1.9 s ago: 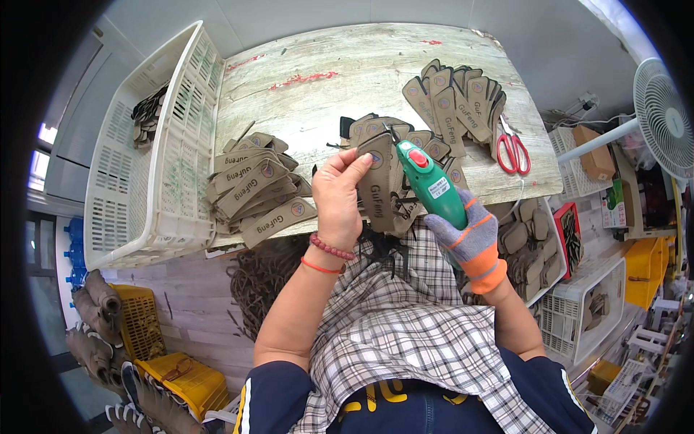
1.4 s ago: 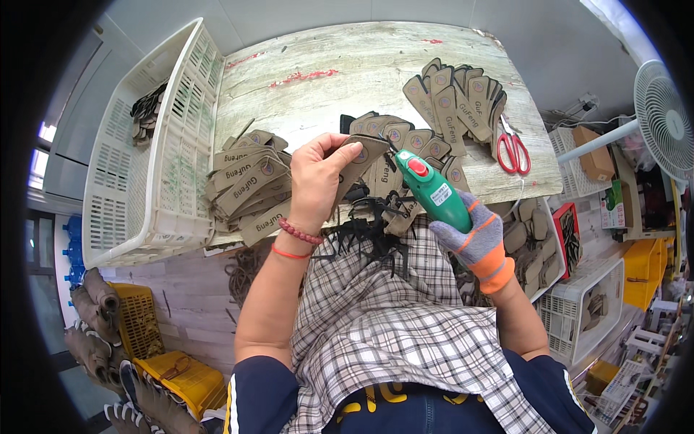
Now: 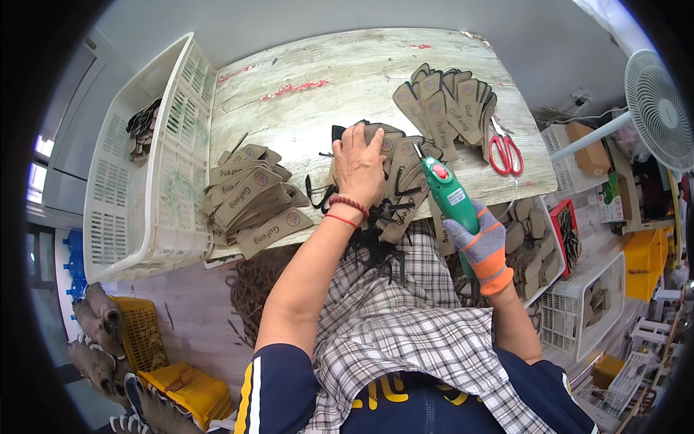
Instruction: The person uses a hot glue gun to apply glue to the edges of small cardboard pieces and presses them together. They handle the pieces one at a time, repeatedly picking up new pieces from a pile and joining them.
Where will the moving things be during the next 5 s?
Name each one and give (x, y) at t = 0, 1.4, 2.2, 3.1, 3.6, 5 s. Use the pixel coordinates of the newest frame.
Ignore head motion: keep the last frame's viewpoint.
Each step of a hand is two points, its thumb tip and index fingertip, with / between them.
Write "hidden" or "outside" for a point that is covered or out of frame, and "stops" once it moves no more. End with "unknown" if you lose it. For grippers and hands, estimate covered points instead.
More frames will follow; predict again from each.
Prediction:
green electric cutter: (450, 195) (424, 184) (429, 196) (405, 209) (438, 197) (424, 186)
brown GuFeng piece: (376, 141) (382, 191) (351, 170) (345, 196) (270, 207) (270, 207)
brown GuFeng piece: hidden hidden hidden (354, 145) (354, 145) (382, 160)
left hand: (382, 155)/(380, 129) (371, 165)/(373, 165) (351, 158)/(351, 159) (345, 189)/(344, 186) (352, 152)/(342, 147) (372, 150)/(370, 152)
right hand: (447, 225)/(458, 205) (417, 218)/(433, 190) (426, 232)/(442, 198) (409, 245)/(419, 206) (434, 229)/(447, 205) (417, 219)/(432, 195)

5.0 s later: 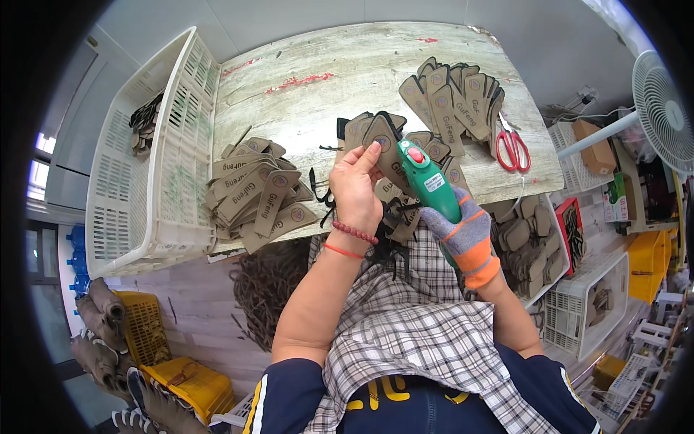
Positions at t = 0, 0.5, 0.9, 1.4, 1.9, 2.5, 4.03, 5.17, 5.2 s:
green electric cutter: (429, 181) (435, 184) (433, 188) (432, 191) (429, 201) (426, 201) (429, 175) (433, 194) (433, 195)
brown GuFeng piece: (387, 154) (371, 178) (362, 162) (360, 161) (356, 165) (291, 185) (224, 189) stops
brown GuFeng piece: (385, 128) (385, 128) (385, 128) (385, 128) (385, 128) (385, 128) (394, 170) (353, 161) (353, 161)
left hand: (377, 144)/(375, 146) (368, 153)/(371, 151) (357, 146)/(362, 147) (353, 148)/(356, 148) (353, 157)/(352, 156) (299, 173)/(300, 168) (378, 151)/(376, 150) (354, 152)/(352, 154) (353, 153)/(352, 155)
right hand: (422, 215)/(438, 190) (429, 219)/(444, 192) (428, 224)/(443, 195) (428, 227)/(444, 196) (430, 237)/(442, 203) (423, 236)/(437, 202) (420, 207)/(436, 182) (432, 230)/(445, 193) (433, 231)/(446, 193)

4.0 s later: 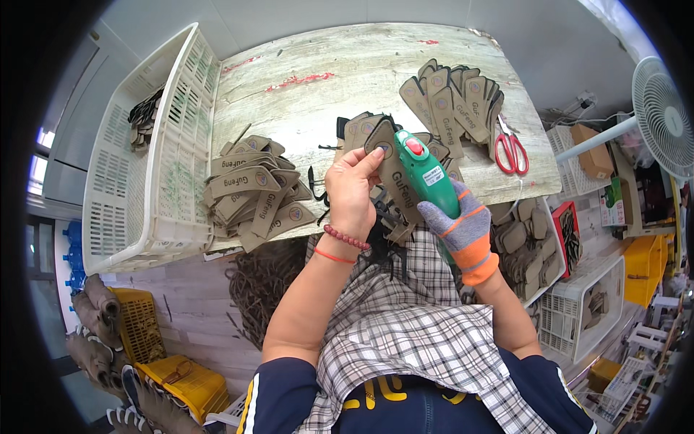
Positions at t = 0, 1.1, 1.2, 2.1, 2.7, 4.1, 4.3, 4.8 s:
green electric cutter: (428, 176) (433, 195) (433, 196) (427, 202) (437, 184) (439, 184) (440, 188) (434, 204)
brown GuFeng piece: (395, 170) (354, 160) (354, 160) (254, 162) (248, 182) stops
brown GuFeng piece: hidden (371, 128) (371, 128) (371, 128) (368, 127) (371, 171) (367, 159) (359, 167)
left hand: (378, 151)/(376, 150) (354, 151)/(352, 153) (354, 153)/(352, 154) (276, 147)/(273, 140) (362, 128)/(357, 122) (369, 145)/(372, 143) (366, 143)/(368, 144) (358, 160)/(358, 158)
right hand: (420, 208)/(435, 183) (431, 231)/(444, 194) (432, 232)/(445, 195) (427, 235)/(440, 199) (430, 214)/(447, 193) (432, 219)/(450, 190) (434, 223)/(451, 192) (434, 239)/(446, 198)

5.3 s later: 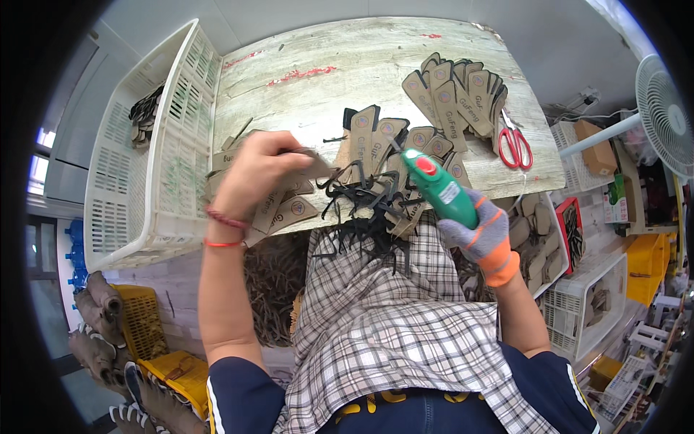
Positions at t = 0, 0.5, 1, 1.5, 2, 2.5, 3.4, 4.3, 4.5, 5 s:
green electric cutter: (441, 189) (446, 183) (420, 178) (432, 173) (435, 178) (439, 188) (444, 187) (419, 178) (424, 178) (431, 175)
brown GuFeng piece: (306, 167) (247, 176) (247, 176) (247, 176) (247, 176) (247, 176) hidden hidden hidden hidden
brown GuFeng piece: (361, 141) (363, 127) (368, 137) (396, 160) (370, 166) (356, 154) hidden (249, 182) stops
brown GuFeng piece: (384, 143) (384, 143) (384, 143) (384, 143) (384, 143) (384, 143) (384, 143) (369, 150) (374, 133) (396, 166)
left hand: (308, 160)/(307, 155) (368, 134)/(352, 119) (350, 123)/(350, 124) (383, 145)/(383, 145) (367, 142)/(370, 140) (355, 141)/(357, 141) (282, 124)/(276, 122) (347, 121)/(349, 119) (355, 121)/(356, 123) (380, 146)/(382, 150)
right hand: (437, 225)/(452, 190) (441, 214)/(455, 194) (416, 210)/(431, 188) (423, 207)/(439, 182) (429, 215)/(447, 186) (436, 225)/(451, 187) (439, 223)/(453, 192) (416, 211)/(430, 189) (418, 211)/(433, 189) (422, 210)/(440, 184)

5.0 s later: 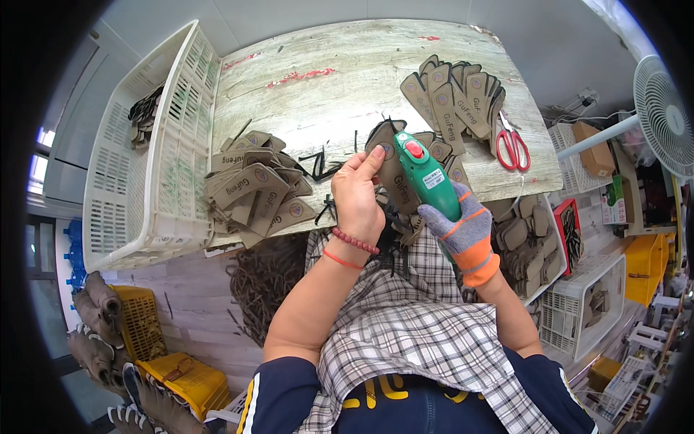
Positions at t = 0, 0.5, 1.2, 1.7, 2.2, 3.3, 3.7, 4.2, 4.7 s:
green electric cutter: (428, 177) (430, 186) (437, 198) (431, 201) (447, 200) (421, 176) (428, 174) (437, 178) (440, 186)
brown GuFeng piece: (394, 168) (374, 174) (355, 163) (363, 180) (248, 149) (231, 166) stops
brown GuFeng piece: hidden (386, 135) (386, 135) (386, 135) (386, 135) (369, 136) (391, 150) (372, 174) (355, 163)
left hand: (378, 149)/(380, 152) (367, 149)/(370, 153) (362, 157)/(361, 157) (371, 177)/(368, 176) (267, 146)/(261, 142) (352, 121)/(351, 120) (372, 135)/(374, 133) (370, 141)/(373, 140) (366, 143)/(367, 145)
right hand: (419, 212)/(437, 186) (423, 222)/(442, 191) (437, 234)/(451, 194) (432, 240)/(443, 197) (445, 234)/(458, 200) (416, 210)/(431, 188) (420, 210)/(435, 187) (431, 214)/(448, 184) (436, 224)/(452, 187)

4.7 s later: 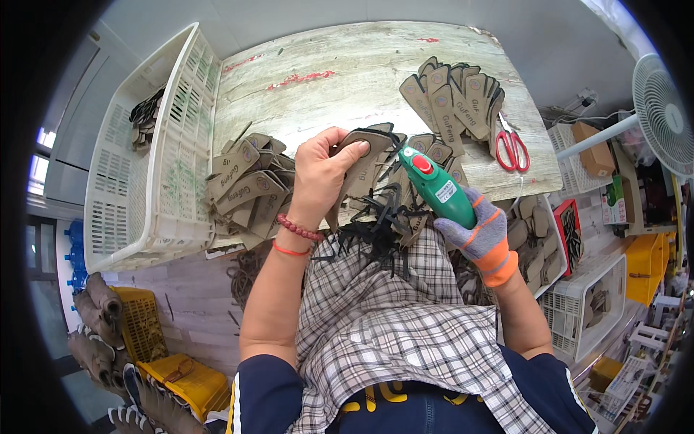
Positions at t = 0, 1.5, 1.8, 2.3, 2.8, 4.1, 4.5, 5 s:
green electric cutter: (439, 188) (418, 203) (397, 193) (334, 165) (328, 166) (340, 153) (372, 174) (390, 184)
brown GuFeng piece: (354, 165) (228, 164) (240, 158) (242, 160) (239, 165) (238, 154) (203, 108) (280, 130)
left hand: (365, 146)/(366, 147) (238, 158)/(232, 150) (256, 149)/(250, 143) (263, 143)/(261, 141) (265, 145)/(265, 144) (257, 137)/(257, 134) (218, 146)/(217, 142) (320, 145)/(313, 142)
right hand: (435, 225)/(451, 189) (419, 236)/(432, 201) (397, 227)/(411, 194) (335, 197)/(355, 171) (331, 196)/(350, 169) (343, 185)/(363, 157) (376, 213)/(392, 177) (387, 222)/(407, 190)

